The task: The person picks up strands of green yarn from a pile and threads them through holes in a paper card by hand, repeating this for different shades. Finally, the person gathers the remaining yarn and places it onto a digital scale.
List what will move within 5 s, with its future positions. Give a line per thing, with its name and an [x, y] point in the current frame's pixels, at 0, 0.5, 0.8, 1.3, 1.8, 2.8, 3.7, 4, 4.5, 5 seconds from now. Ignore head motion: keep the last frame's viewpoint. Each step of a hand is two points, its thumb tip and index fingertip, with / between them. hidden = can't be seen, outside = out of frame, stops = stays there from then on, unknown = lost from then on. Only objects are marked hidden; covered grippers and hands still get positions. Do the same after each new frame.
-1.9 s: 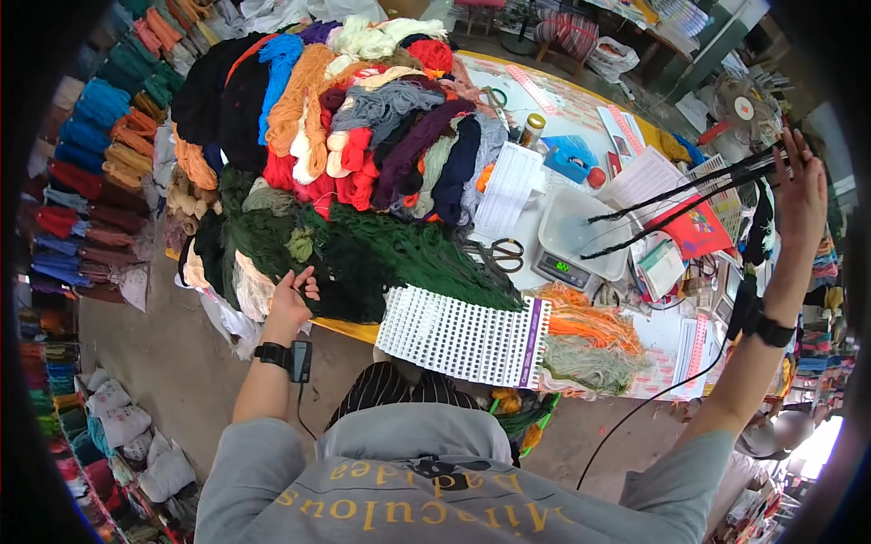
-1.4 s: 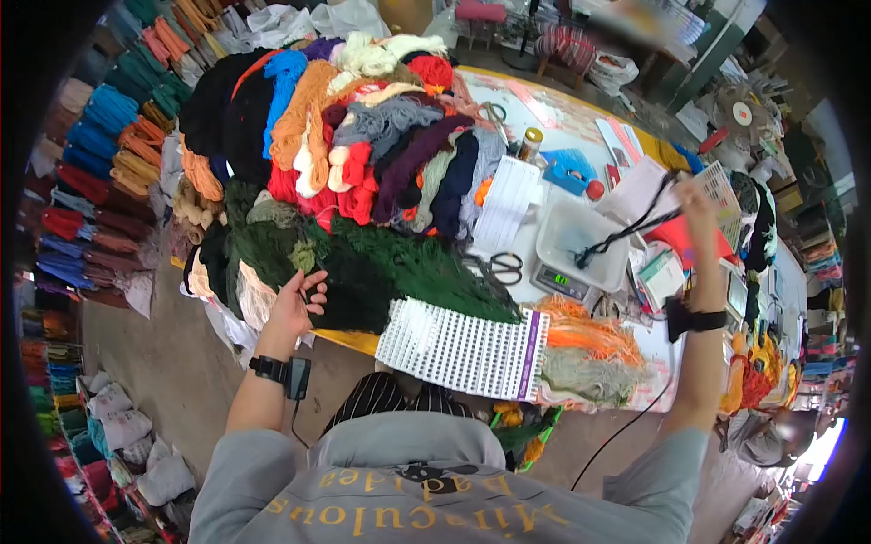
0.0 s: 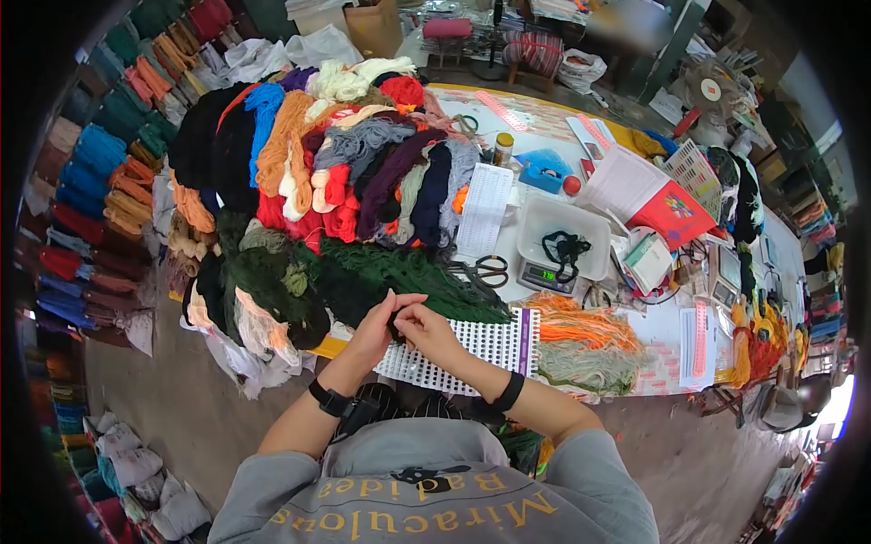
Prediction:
large dark green yarn bundle: [357, 290] [353, 291] [350, 298] [346, 296] [306, 283] [342, 278] [298, 287] [278, 265] [336, 295] [339, 293]
length of dark green yarn: [563, 252] [563, 252] [563, 252] [563, 252] [563, 252] [565, 247] [388, 313] [414, 285] [425, 298] [420, 296]
thin dark yarn strand: hidden hidden hidden [456, 340] [512, 339] [612, 332] stops
left hand: [390, 291]/[422, 298] [382, 289]/[417, 295] [393, 290]/[428, 295] [376, 294]/[396, 333] [233, 251]/[255, 261] [300, 277]/[324, 287] [260, 259]/[272, 255] [289, 262]/[302, 263] [393, 308]/[400, 313] [400, 313]/[401, 316]
right hand: [397, 325]/[398, 322] [408, 324]/[406, 318] [402, 327]/[401, 322] [502, 327]/[498, 328] [708, 310]/[704, 311] [558, 290]/[562, 289] [589, 314]/[579, 331] [503, 313]/[506, 306] [410, 314]/[413, 313] [407, 315]/[409, 316]

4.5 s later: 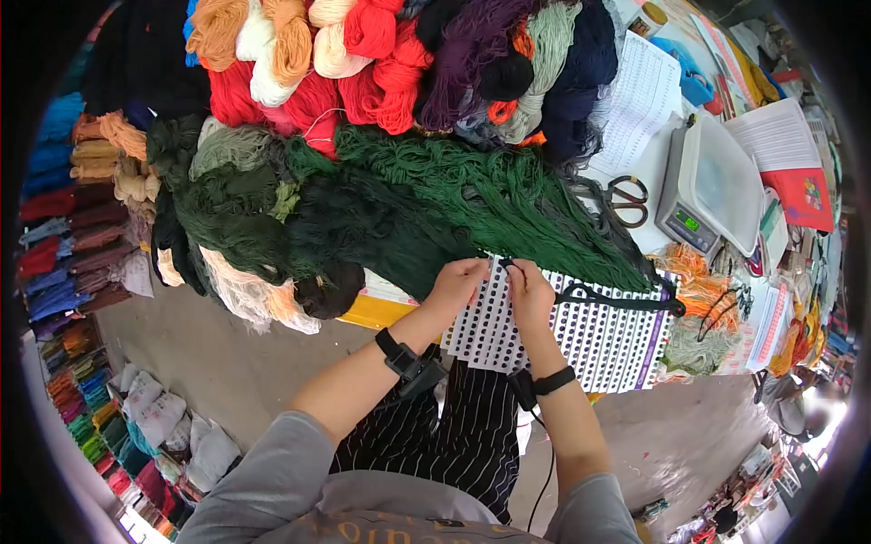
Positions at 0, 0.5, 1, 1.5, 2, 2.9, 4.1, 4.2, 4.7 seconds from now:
large dark green yarn bundle: [374, 234] [379, 228] [367, 226] [370, 222] [381, 221] [371, 219] [360, 214] [363, 225] [380, 237]
length of dark green yarn: [599, 298] [592, 295] [594, 292] [592, 299] [594, 295] [497, 266] hidden hidden hidden
left hand: [485, 261]/[492, 264] [493, 267]/[494, 269] [479, 257]/[483, 259] [455, 240]/[476, 230] [487, 261]/[485, 256] [468, 257]/[465, 249] [433, 209]/[435, 185] [434, 203]/[478, 207] [448, 222]/[511, 237]
right hand: [510, 268]/[514, 264] [505, 270]/[507, 270] [503, 272]/[515, 257] [506, 271]/[513, 263] [500, 274]/[504, 258] [508, 270]/[517, 262] [497, 273]/[511, 257] [493, 282]/[505, 267] [509, 294]/[499, 293]

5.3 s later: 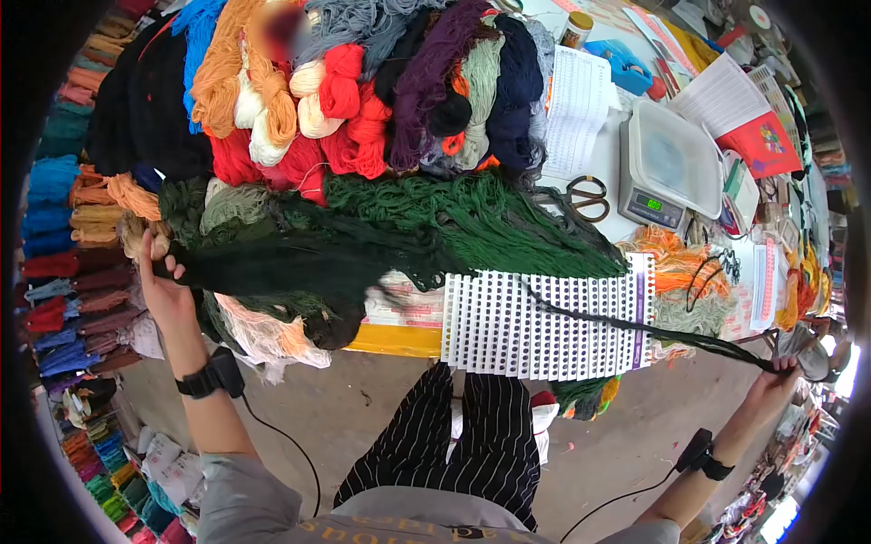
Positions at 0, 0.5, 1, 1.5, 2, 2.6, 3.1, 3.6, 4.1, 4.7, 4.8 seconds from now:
large dark green yarn bundle: [293, 258] [375, 265] [377, 260] [372, 258] [371, 250] [377, 254] [351, 242] [370, 247] [378, 249] [388, 253] [389, 253]
length of dark green yarn: [653, 330] [597, 308] [589, 303] [591, 302] [582, 299] [574, 291] [473, 272] hidden hidden hidden hidden
left hand: [147, 247]/[152, 229] [474, 279]/[486, 281] [480, 278]/[482, 279] [460, 264]/[464, 262] [436, 243]/[449, 241] [473, 271]/[475, 280] [431, 254]/[425, 247] [437, 263]/[437, 248] [468, 261]/[473, 248] [442, 240]/[482, 237] [439, 239]/[480, 235]
right hand: [794, 369]/[791, 357] [500, 283]/[504, 276] [497, 277]/[499, 274] [493, 283]/[501, 270] [491, 279]/[499, 271] [486, 284]/[487, 271] [502, 282]/[506, 276] [484, 286]/[496, 270] [487, 286]/[499, 273] [496, 292]/[490, 296] [489, 301]/[484, 306]

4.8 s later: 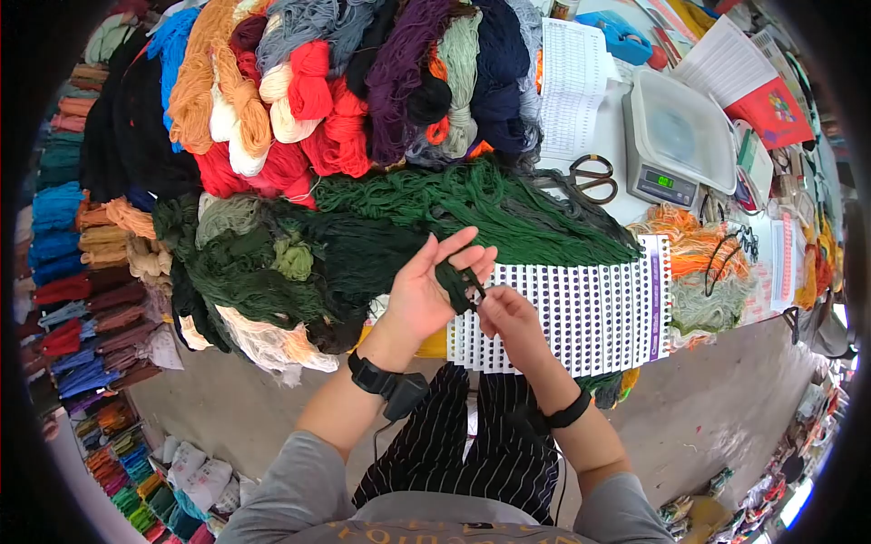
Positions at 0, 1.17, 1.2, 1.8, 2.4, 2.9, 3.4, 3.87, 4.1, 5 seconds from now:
large dark green yarn bundle: [374, 256] [384, 260] [385, 259] [382, 258] [375, 255] [375, 252] [383, 256] [388, 248] [360, 245] [381, 244]
length of dark green yarn: [476, 287] [615, 305] [617, 304] [618, 303] [612, 300] [603, 298] [593, 289] [436, 250] [479, 264] hidden
left hand: [427, 236]/[471, 229] [492, 275]/[501, 276] [494, 275]/[502, 276] [499, 271]/[500, 279] [471, 262]/[471, 257] [461, 247]/[472, 260] [493, 272]/[498, 267] [344, 221]/[359, 229] [447, 256]/[441, 245] [472, 266]/[473, 256]
right hand: [487, 299]/[482, 305] [516, 275]/[518, 271] [516, 273]/[518, 271] [509, 274]/[515, 265] [508, 276]/[518, 264] [505, 272]/[516, 265] [509, 278]/[511, 265] [504, 275]/[504, 267] [518, 274]/[521, 269] [499, 279]/[509, 265]

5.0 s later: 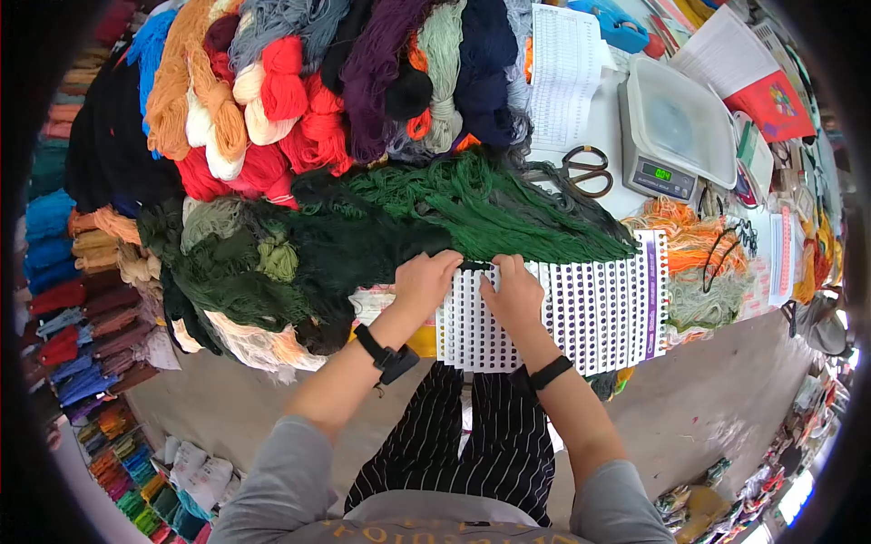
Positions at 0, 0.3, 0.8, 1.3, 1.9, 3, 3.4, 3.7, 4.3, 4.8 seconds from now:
large dark green yarn bundle: [365, 245] [371, 250] [367, 253] [318, 269] [383, 265] [375, 260] [368, 252] [384, 260] [387, 251] [369, 240]
length of dark green yarn: hidden hidden [479, 280] [657, 306] [608, 297] [607, 297] [583, 288] [581, 288] [437, 253] [484, 266]
left hand: [459, 265]/[461, 255] [440, 230]/[488, 225] [421, 228]/[482, 228] [194, 264]/[200, 251] [487, 273]/[499, 273] [480, 256]/[481, 269] [456, 253]/[474, 233] [501, 279]/[511, 270] [327, 225]/[344, 230] [461, 263]/[457, 258]
right hand: [489, 277]/[498, 263] [483, 302]/[483, 282] [491, 299]/[483, 306] [797, 356]/[793, 348] [518, 273]/[521, 268] [509, 275]/[518, 261] [510, 271]/[518, 265] [514, 276]/[515, 265] [504, 271]/[507, 266] [508, 279]/[515, 267]

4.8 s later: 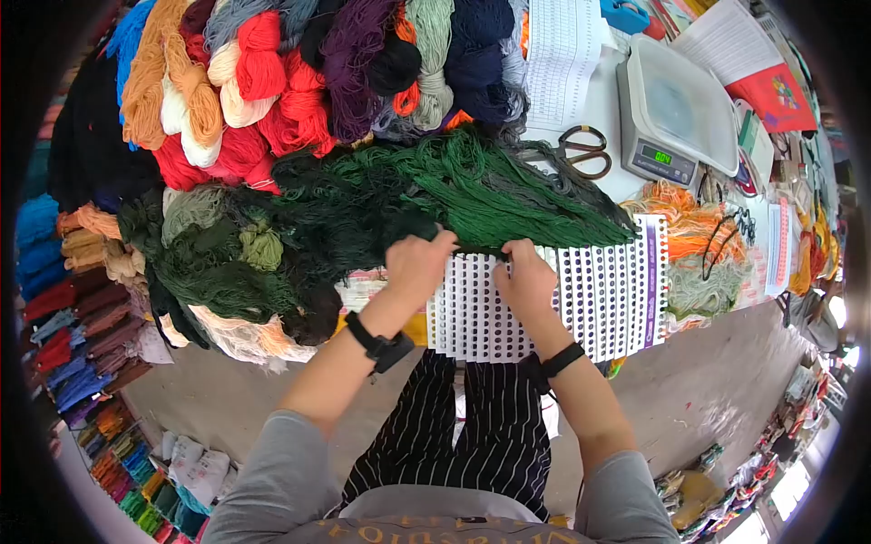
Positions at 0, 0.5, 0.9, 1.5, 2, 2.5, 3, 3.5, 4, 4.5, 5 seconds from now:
large dark green yarn bundle: [354, 224] [365, 230] [361, 230] [362, 234] [355, 232] [353, 236] [350, 233] [307, 260] [370, 252] [382, 243] [381, 242]
length of dark green yarn: hidden hidden hidden [486, 289] [493, 290] [492, 302] [492, 286] [641, 295] [623, 289] stops
left hand: [452, 247]/[448, 242] [467, 254]/[466, 249] [443, 218]/[488, 220] [430, 224]/[477, 216] [417, 220]/[464, 208] [424, 228]/[476, 222] [414, 225]/[465, 217] [172, 268]/[177, 256] [482, 265]/[496, 265] [506, 263]/[504, 260] [500, 258]/[505, 260]
right hand: [502, 264]/[509, 251] [492, 265]/[502, 246] [490, 278]/[496, 262] [503, 291]/[500, 296] [518, 300]/[496, 291] [515, 312]/[493, 304] [519, 305]/[510, 313] [803, 345]/[794, 352] [541, 270]/[548, 253] [525, 258]/[527, 253] [516, 260]/[524, 250]

